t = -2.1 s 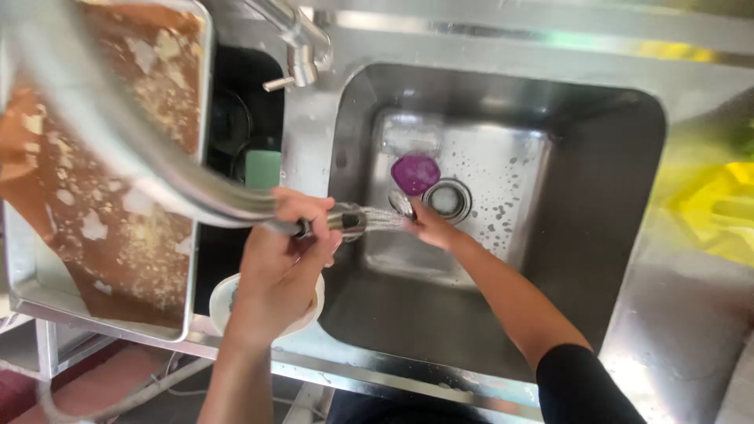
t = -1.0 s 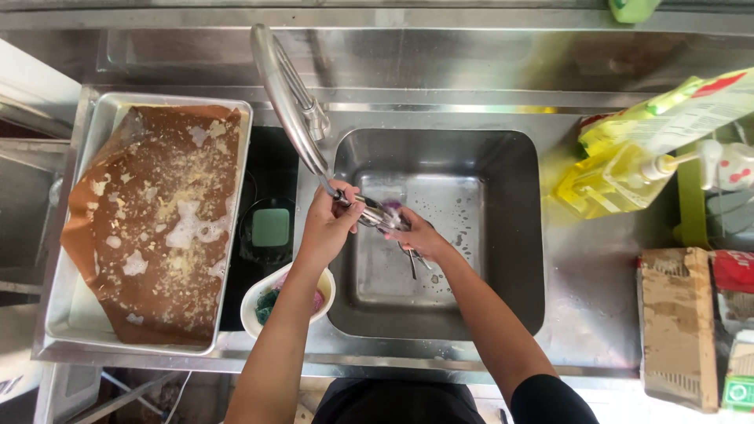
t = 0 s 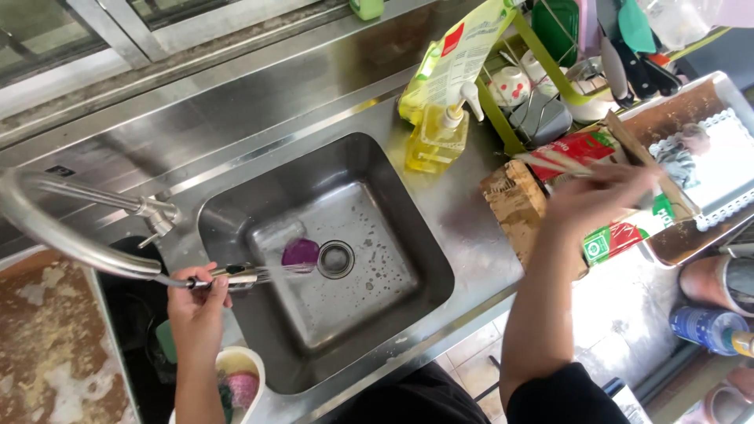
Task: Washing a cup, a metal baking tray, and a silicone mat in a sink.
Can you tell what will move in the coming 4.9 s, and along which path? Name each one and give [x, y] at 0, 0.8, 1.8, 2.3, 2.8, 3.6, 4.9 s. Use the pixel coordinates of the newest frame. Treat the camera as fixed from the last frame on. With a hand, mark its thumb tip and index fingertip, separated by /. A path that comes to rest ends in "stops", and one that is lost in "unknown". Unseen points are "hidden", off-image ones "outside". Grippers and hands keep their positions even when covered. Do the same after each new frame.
steel pull-out faucet spray head: [236, 278] [231, 277] [217, 257] [226, 266] [234, 278] [243, 278] [237, 274]
clear plastic cup: [280, 234] [280, 234] [292, 236] [284, 265] [312, 282] [320, 250] [296, 263]
left hand: [223, 279]/[205, 276] [225, 281]/[206, 281] [227, 271]/[207, 284] [229, 266]/[213, 277] [239, 278]/[217, 290] [244, 281]/[224, 292] [239, 272]/[221, 285]
right hand: [661, 177]/[614, 186] [582, 112]/[568, 113] [284, 241]/[291, 242] [288, 287]/[273, 252] [298, 258]/[295, 254] [332, 231]/[313, 240] [306, 289]/[303, 244]

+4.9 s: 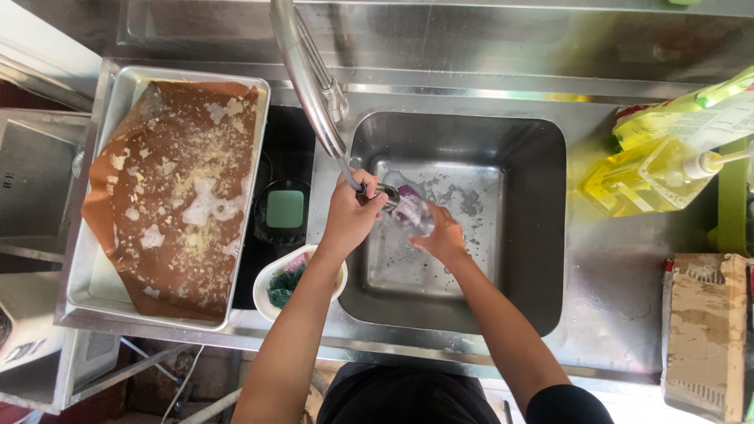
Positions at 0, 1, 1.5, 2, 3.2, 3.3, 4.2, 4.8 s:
steel pull-out faucet spray head: [384, 197] [381, 203] [381, 204] [395, 208] [394, 196] [394, 200] [383, 205] [396, 210]
clear plastic cup: [413, 213] [436, 232] [437, 248] [426, 228] [421, 217] [420, 217] [420, 237] [431, 230]
right hand: [410, 241]/[430, 200] [425, 234]/[457, 212] [447, 228]/[433, 254] [423, 249]/[434, 212] [413, 237]/[432, 202] [411, 238]/[433, 201] [421, 224]/[427, 233] [444, 223]/[423, 223]

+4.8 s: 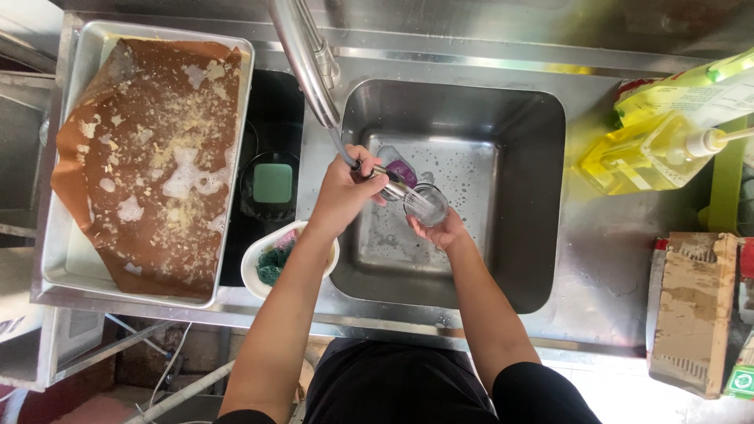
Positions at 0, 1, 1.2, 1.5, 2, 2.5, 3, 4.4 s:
steel pull-out faucet spray head: [392, 185] [384, 173] [385, 172] [382, 171] [384, 178] [388, 184] [376, 179] [364, 182]
clear plastic cup: [425, 206] [409, 199] [407, 199] [407, 199] [416, 204] [422, 197] [428, 223] outside
left hand: [387, 178]/[364, 175] [383, 169]/[365, 171] [383, 168]/[363, 169] [382, 166]/[364, 168] [386, 175]/[366, 172] [383, 176]/[363, 173] [377, 173]/[363, 169] [364, 175]/[354, 164]
right hand: [438, 199]/[417, 199] [403, 222]/[422, 182] [398, 226]/[420, 183] [400, 227]/[417, 186] [412, 227]/[422, 188] [410, 221]/[440, 195] [443, 205]/[417, 219] outside

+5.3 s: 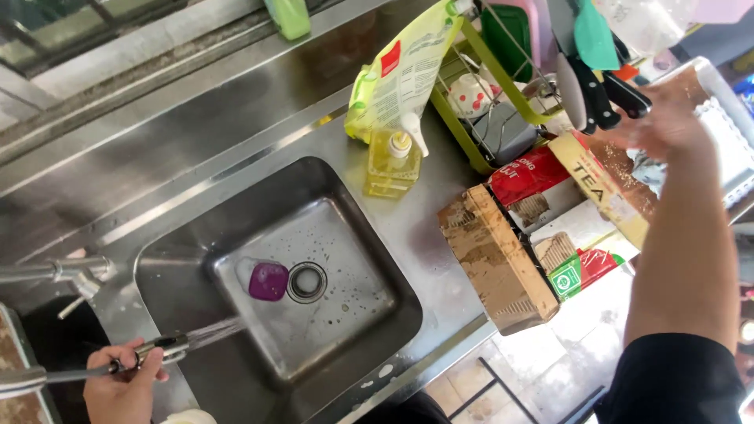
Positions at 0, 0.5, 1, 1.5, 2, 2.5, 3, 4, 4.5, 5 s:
steel pull-out faucet spray head: [165, 350] [157, 332] [139, 336] [166, 328] [170, 322] [159, 343] [172, 339] [178, 338] [175, 335] [112, 347]
purple square lid: [269, 281] [269, 281] [262, 278] [277, 277] [268, 284] [257, 293] [260, 295] [274, 303] [534, 126] hidden
left hand: [157, 353]/[133, 367] [151, 343]/[127, 364] [141, 347]/[119, 372] [160, 344]/[135, 369] [154, 337]/[130, 360] [150, 350]/[126, 371] [155, 347]/[129, 368] [165, 344]/[144, 352] [166, 337]/[143, 336] outside
right hand: [636, 95]/[628, 96] [404, 293]/[399, 282] [263, 277]/[279, 277] [288, 273]/[290, 270] [282, 278]/[279, 280] [271, 286]/[267, 286] [276, 306]/[257, 306] [292, 302]/[293, 294] [551, 132]/[565, 121] unknown

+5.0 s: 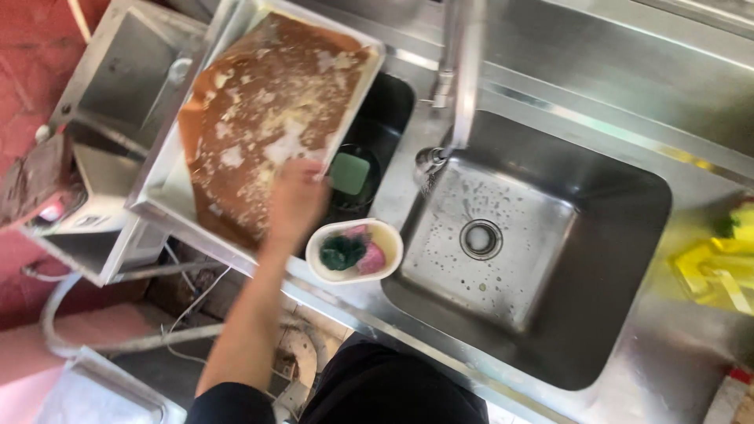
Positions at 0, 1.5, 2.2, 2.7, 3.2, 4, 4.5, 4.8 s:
metal baking tray: [262, 130] [216, 222] [197, 157] [116, 146] [184, 119] [175, 183] [170, 221] [300, 276]
brown silicone mat: [266, 127] [258, 214] [275, 147] [257, 145] [266, 170] [315, 172] stops
white oval sponge dish: [353, 251] [464, 313] [508, 352] [527, 356] [517, 344] [495, 311] [575, 339] [663, 388]
dark green scouring pad: [342, 251] [444, 298] [487, 337] [505, 340] [496, 329] [477, 294] [555, 317] [639, 364]
left hand: [318, 183]/[313, 168] [169, 267]/[156, 263] [111, 157]/outside outside [59, 60]/[66, 46] unknown

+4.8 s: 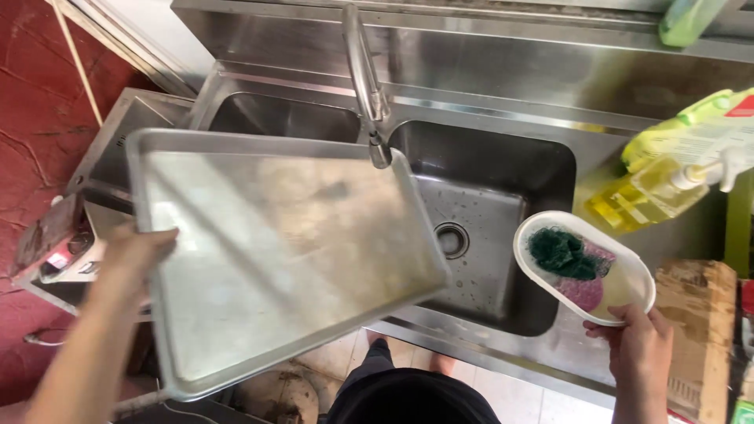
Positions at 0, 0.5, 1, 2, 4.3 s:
metal baking tray: [283, 250] [430, 255] [461, 242] [461, 242] hidden
white oval sponge dish: [583, 267] [567, 265] [438, 234] [317, 267] [307, 261]
dark green scouring pad: [561, 253] [551, 253] [422, 227] [295, 250] [428, 182]
left hand: [177, 232]/[174, 227] [404, 256]/[388, 257] [438, 289]/[444, 296] [297, 252]/[307, 237] [432, 192]/[428, 186]
right hand: [620, 310]/[608, 299] [605, 307]/[594, 295] [472, 250]/[472, 227] [342, 255]/[345, 236] unknown

